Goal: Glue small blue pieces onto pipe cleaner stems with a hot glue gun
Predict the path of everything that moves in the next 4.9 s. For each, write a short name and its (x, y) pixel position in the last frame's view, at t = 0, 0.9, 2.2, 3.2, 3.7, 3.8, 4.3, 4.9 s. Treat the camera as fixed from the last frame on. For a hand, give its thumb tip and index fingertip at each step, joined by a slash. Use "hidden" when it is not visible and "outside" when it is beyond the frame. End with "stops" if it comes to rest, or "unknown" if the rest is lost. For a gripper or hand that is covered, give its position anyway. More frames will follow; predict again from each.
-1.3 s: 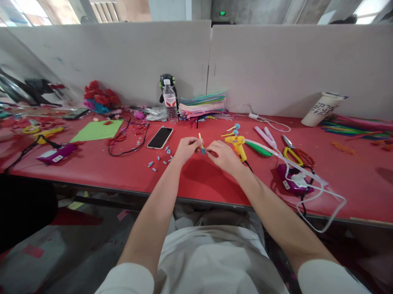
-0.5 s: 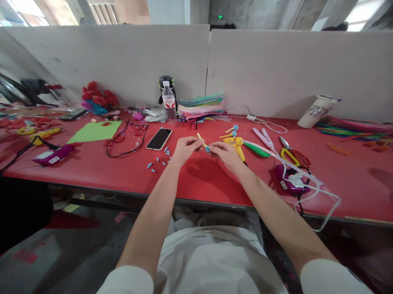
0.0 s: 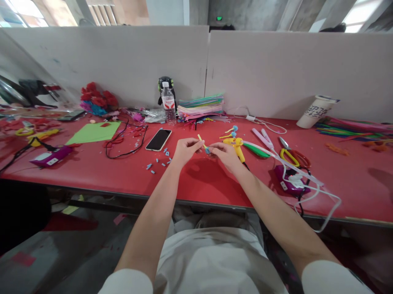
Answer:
yellow hot glue gun: (236, 145) (236, 145) (236, 145) (236, 145) (236, 145) (230, 143) (224, 151) (223, 151)
right hand: (210, 150)/(208, 149) (210, 149)/(209, 150) (212, 149)/(210, 150) (214, 155)/(216, 159) (230, 153)/(238, 154) (228, 151)/(231, 149) (216, 155)/(219, 160) (215, 156)/(216, 160)

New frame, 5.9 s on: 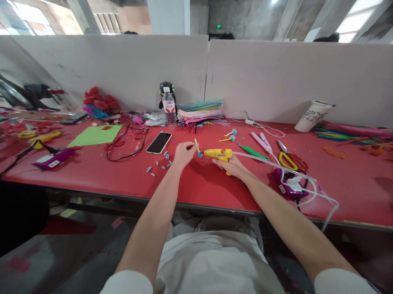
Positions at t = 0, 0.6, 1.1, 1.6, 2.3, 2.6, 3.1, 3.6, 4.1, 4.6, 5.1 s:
yellow pipe cleaner stem with blue tip: (198, 149) (194, 144) (197, 144) (212, 130) (186, 134) (193, 143) (206, 151) (205, 151) (206, 150) stops
yellow hot glue gun: (221, 154) (229, 150) stops
small blue piece: hidden hidden hidden hidden (179, 169) (206, 154) (209, 150) (207, 150) hidden hidden hidden
left hand: (199, 145)/(198, 151) (193, 140)/(194, 146) (197, 139)/(198, 146) (214, 126)/(214, 134) (187, 130)/(188, 136) (193, 139)/(193, 146) (208, 148)/(205, 154) (208, 148)/(204, 154) (208, 147)/(206, 152) stops
right hand: (214, 160)/(213, 161) (222, 154)/(224, 153) (229, 169)/(236, 172) (161, 166)/(163, 164) (181, 167)/(180, 168) (209, 154)/(206, 153) (210, 150)/(210, 153) (210, 150)/(209, 154) (210, 150)/(211, 153) (213, 148)/(212, 151) (213, 148)/(211, 152)

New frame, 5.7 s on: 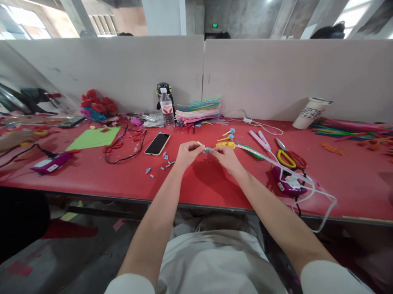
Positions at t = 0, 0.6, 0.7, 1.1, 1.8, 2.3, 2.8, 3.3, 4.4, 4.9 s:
yellow hot glue gun: (228, 145) (228, 145) (228, 145) (228, 145) (228, 145) (228, 145) (228, 145) (231, 153) (218, 154) (218, 154)
left hand: (206, 147)/(205, 150) (205, 147)/(205, 150) (205, 147)/(204, 150) (203, 145)/(202, 148) (204, 146)/(204, 148) (204, 146)/(204, 148) (201, 144)/(201, 148) (198, 144)/(198, 147) (196, 149)/(198, 146) (196, 148)/(198, 146)
right hand: (210, 149)/(212, 155) (209, 150)/(213, 156) (209, 150)/(213, 157) (211, 149)/(215, 153) (208, 154)/(208, 151) (208, 155)/(208, 152) (209, 158)/(208, 158) (231, 163)/(242, 164) (211, 158)/(214, 163) (212, 158)/(215, 163)

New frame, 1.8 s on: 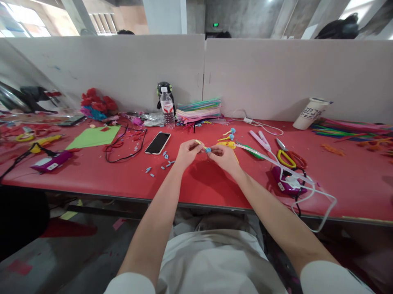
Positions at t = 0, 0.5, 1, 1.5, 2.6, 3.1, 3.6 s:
yellow hot glue gun: (229, 145) (229, 145) (229, 145) (231, 152) (218, 154) stops
left hand: (205, 146)/(204, 148) (205, 146)/(204, 148) (202, 144)/(201, 148) (198, 144)/(198, 146) (196, 148)/(198, 146) stops
right hand: (208, 154)/(209, 150) (208, 155)/(208, 152) (210, 158)/(208, 158) (231, 163)/(242, 164) (211, 158)/(214, 163) stops

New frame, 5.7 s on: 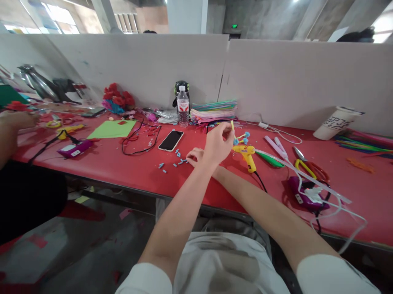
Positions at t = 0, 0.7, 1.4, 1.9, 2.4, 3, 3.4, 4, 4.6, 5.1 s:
yellow pipe cleaner stem with blue tip: (234, 132) (223, 129) (218, 152) (221, 154) (220, 155) (218, 152) (217, 151) stops
small blue piece: (185, 160) (205, 154) (225, 148) (222, 150) (223, 151) hidden hidden hidden hidden hidden
left hand: (233, 132)/(234, 131) (221, 128)/(222, 128) (219, 150)/(218, 152) (222, 153)/(220, 156) (222, 153)/(220, 157) (220, 150)/(219, 153) (220, 148)/(217, 152) (220, 149)/(217, 153) (219, 146)/(216, 150) (220, 146)/(217, 149)

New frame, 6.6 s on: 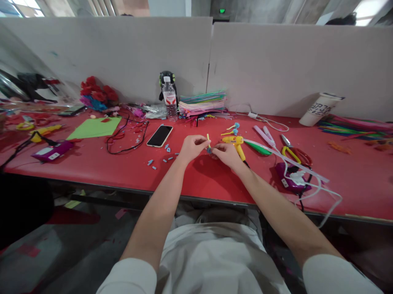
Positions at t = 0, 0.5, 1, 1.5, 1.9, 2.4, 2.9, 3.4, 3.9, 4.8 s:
yellow pipe cleaner stem with blue tip: (209, 144) (203, 141) (203, 140) (198, 141) (199, 141) (199, 141) (199, 141) (199, 140) (196, 138) (202, 136)
yellow hot glue gun: (237, 144) (237, 144) (235, 143) (225, 146) (221, 148) (221, 147) (221, 147) (221, 147) (222, 147) (235, 143)
left hand: (211, 142)/(209, 146) (205, 138)/(204, 142) (203, 138)/(203, 132) (198, 139)/(198, 133) (199, 140)/(198, 133) (199, 140)/(198, 132) (198, 139)/(198, 129) (199, 139)/(198, 130) (196, 137)/(195, 128) (203, 133)/(202, 123)
right hand: (212, 150)/(210, 152) (221, 151)/(225, 157) (231, 150)/(239, 152) (218, 149)/(220, 154) (215, 152)/(218, 159) (215, 151)/(219, 160) (215, 151)/(220, 160) (215, 151)/(221, 160) (216, 151)/(219, 158) (228, 163)/(232, 165)

